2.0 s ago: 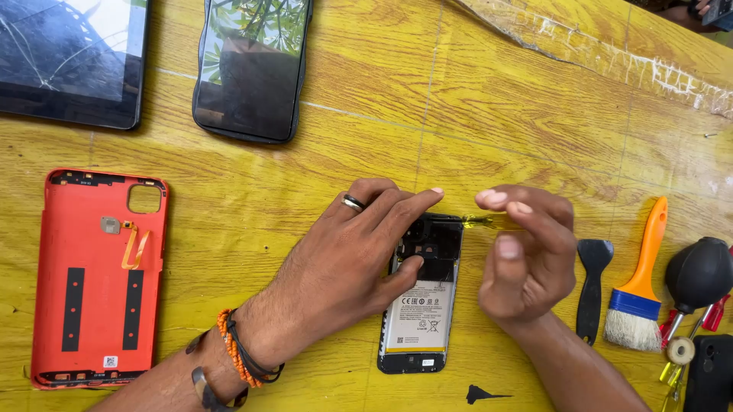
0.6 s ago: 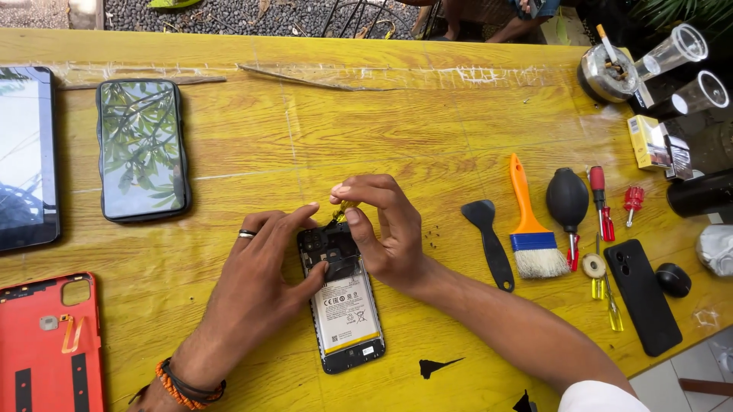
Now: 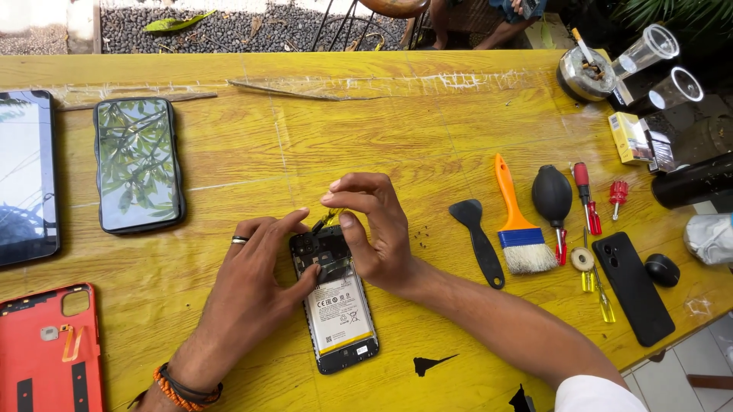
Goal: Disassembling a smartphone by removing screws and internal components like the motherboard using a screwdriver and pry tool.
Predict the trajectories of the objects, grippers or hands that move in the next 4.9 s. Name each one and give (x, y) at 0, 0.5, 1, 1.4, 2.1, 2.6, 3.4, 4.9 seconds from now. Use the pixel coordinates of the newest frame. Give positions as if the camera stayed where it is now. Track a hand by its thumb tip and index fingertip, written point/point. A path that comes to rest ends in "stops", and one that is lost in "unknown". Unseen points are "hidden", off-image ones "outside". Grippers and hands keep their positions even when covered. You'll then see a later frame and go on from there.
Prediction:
yellow-handled precision screwdriver: (325, 219) (325, 220) (323, 223) (324, 222) (440, 183) (463, 193) (459, 209) (510, 199)
left hand: (315, 270)/(306, 213) (314, 271)/(307, 211) (314, 272)/(308, 214) (313, 271)/(307, 214) (320, 276)/(308, 217) (322, 287)/(314, 227) (399, 288)/(391, 268) (422, 221)/(424, 215)
right hand: (344, 214)/(327, 199) (327, 224)/(316, 204) (325, 225)/(316, 208) (335, 218)/(318, 200) (461, 159)/(476, 137) (470, 168)/(473, 147) (468, 180)/(468, 160) (517, 164)/(518, 147)

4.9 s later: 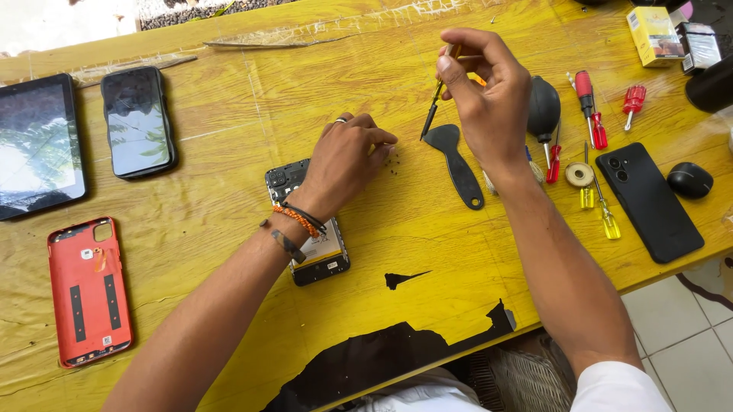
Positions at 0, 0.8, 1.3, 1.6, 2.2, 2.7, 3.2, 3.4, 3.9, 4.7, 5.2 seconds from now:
yellow-handled precision screwdriver: (438, 94) (413, 110) stops
black motherboard cover plate: (287, 181) (287, 181) (287, 181) (287, 181) (281, 180) (275, 175) (280, 171) (287, 169) (327, 144) (370, 153) (375, 160)
left hand: (390, 147)/(395, 143) (282, 212)/(273, 167) (284, 211)/(276, 176) (282, 208)/(277, 176) (271, 197)/(275, 188) (258, 188)/(261, 172) (263, 197)/(254, 160) (270, 199)/(259, 153) (268, 196)/(260, 159) (350, 174)/(351, 167) (349, 178)/(348, 171)
right hand: (443, 58)/(443, 40) (392, 90)/(395, 78) (364, 107)/(365, 90) (307, 199)/(303, 184) (297, 192)/(300, 184) (302, 178)/(293, 170) (309, 177)/(304, 171) (311, 177)/(308, 173) (338, 158)/(344, 155) (390, 171)/(387, 162) (386, 185)/(385, 168)

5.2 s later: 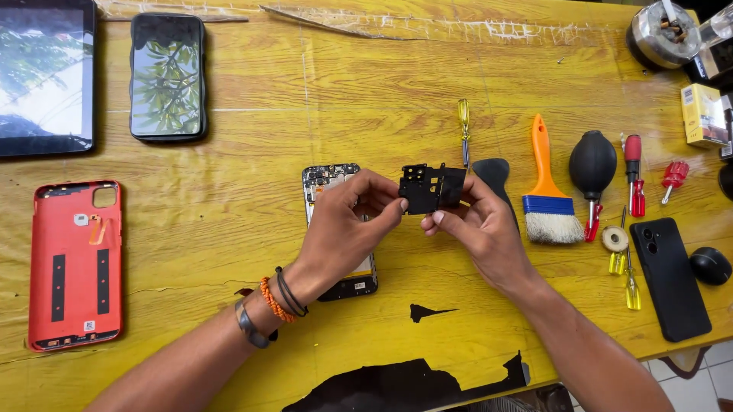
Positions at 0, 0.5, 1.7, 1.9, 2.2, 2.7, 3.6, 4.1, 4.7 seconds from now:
black motherboard cover plate: (432, 189) (429, 206) (416, 204) (423, 212) (419, 210) (423, 218) (410, 186) (418, 197) (428, 206)
left hand: (403, 203)/(401, 194) (420, 221)/(428, 208) (418, 225)/(425, 222) (426, 235)/(436, 229) (420, 229)/(430, 225) (422, 236)/(433, 231) (404, 207)/(410, 195) (410, 215)/(413, 208) (413, 222)/(413, 218)
right hand: (435, 215)/(438, 198) (431, 220)/(434, 206) (428, 233)/(423, 222) (431, 244)/(426, 232) (437, 244)/(427, 234) (436, 251)/(433, 240) (450, 191)/(453, 192) (447, 203)/(429, 195) (433, 219)/(435, 213)

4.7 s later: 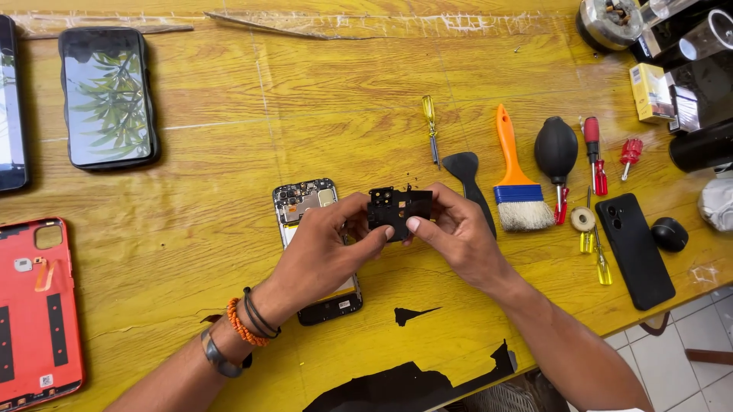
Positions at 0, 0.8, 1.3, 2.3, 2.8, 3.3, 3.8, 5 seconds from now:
black motherboard cover plate: (400, 212) (380, 200) (383, 201) (390, 205) (418, 185) (379, 221) (124, 211) (134, 215)
left hand: (386, 231)/(386, 225) (381, 215)/(381, 212) (382, 218)/(380, 217) (383, 221)/(383, 217) (371, 200)/(378, 174) (360, 229)/(362, 184) (98, 206)/(103, 182) (324, 319)/(314, 275)
right hand: (406, 224)/(407, 218) (430, 191)/(426, 176) (426, 196)/(422, 191) (413, 215)/(403, 194) (429, 197)/(432, 188) (400, 236)/(397, 233) (403, 229)/(397, 231) (351, 308)/(346, 290)

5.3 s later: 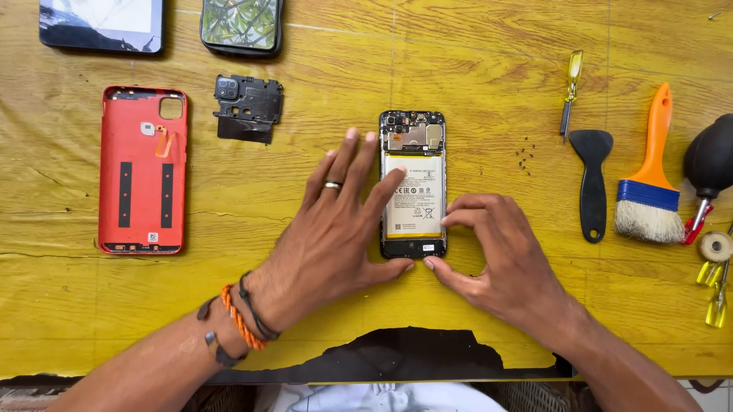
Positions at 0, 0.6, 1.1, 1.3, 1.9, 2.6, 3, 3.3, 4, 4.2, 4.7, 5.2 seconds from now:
opened smartphone with exposed battery: (412, 184) (412, 184) (403, 180) (413, 172) (348, 233) (404, 263) (406, 269) (408, 272) (363, 186) (368, 179) (391, 192) (402, 202)
small black speaker module with white label: (413, 248) (413, 248) (411, 250) (420, 230) hidden hidden hidden hidden (407, 239) (413, 237) (415, 242) hidden
left hand: (409, 264)/(401, 170) (401, 217)/(403, 153) (399, 192)/(384, 168) (401, 209)/(384, 181) (402, 228)/(426, 197) (414, 254)/(451, 224) (415, 266)/(456, 231) (415, 274)/(458, 233) (388, 192)/(407, 146) (383, 189)/(391, 139) (387, 208)/(420, 156) (391, 228)/(418, 161)
right hand: (429, 263)/(448, 221) (425, 257)/(434, 209) (432, 262)/(438, 201) (451, 226)/(451, 179) (410, 235)/(401, 193) (409, 237)/(409, 236) (425, 238)/(434, 245) (420, 236)/(418, 238) (404, 237)/(396, 204) (410, 232)/(405, 207) (416, 231)/(403, 197) (425, 236)/(410, 200)

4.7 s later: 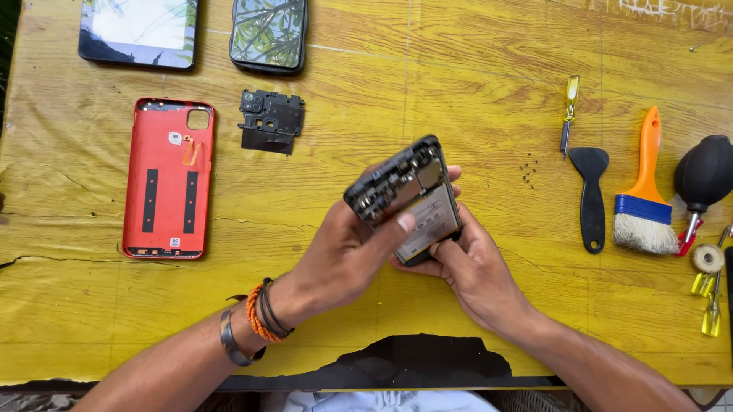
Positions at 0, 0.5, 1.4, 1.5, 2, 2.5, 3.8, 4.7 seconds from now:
opened smartphone with exposed battery: (408, 201) (419, 212) (439, 231) (443, 236) (410, 203) (386, 186) (409, 227) (407, 237)
small black speaker module with white label: (431, 250) hidden hidden hidden (425, 250) (438, 242) (519, 173) (254, 165)
left hand: (416, 213)/(444, 167) (420, 232)/(442, 172) (430, 253)/(459, 195) (430, 254)/(462, 201) (400, 212)/(435, 167) (379, 188)/(408, 140) (398, 203)/(384, 131) (388, 199)/(380, 217)
right hand: (429, 240)/(416, 208) (438, 245)/(423, 211) (427, 239)/(426, 241) (425, 245)/(413, 252) (428, 248)/(422, 218) (439, 241)/(433, 209) (522, 173)/(528, 162) (263, 194)/(250, 162)

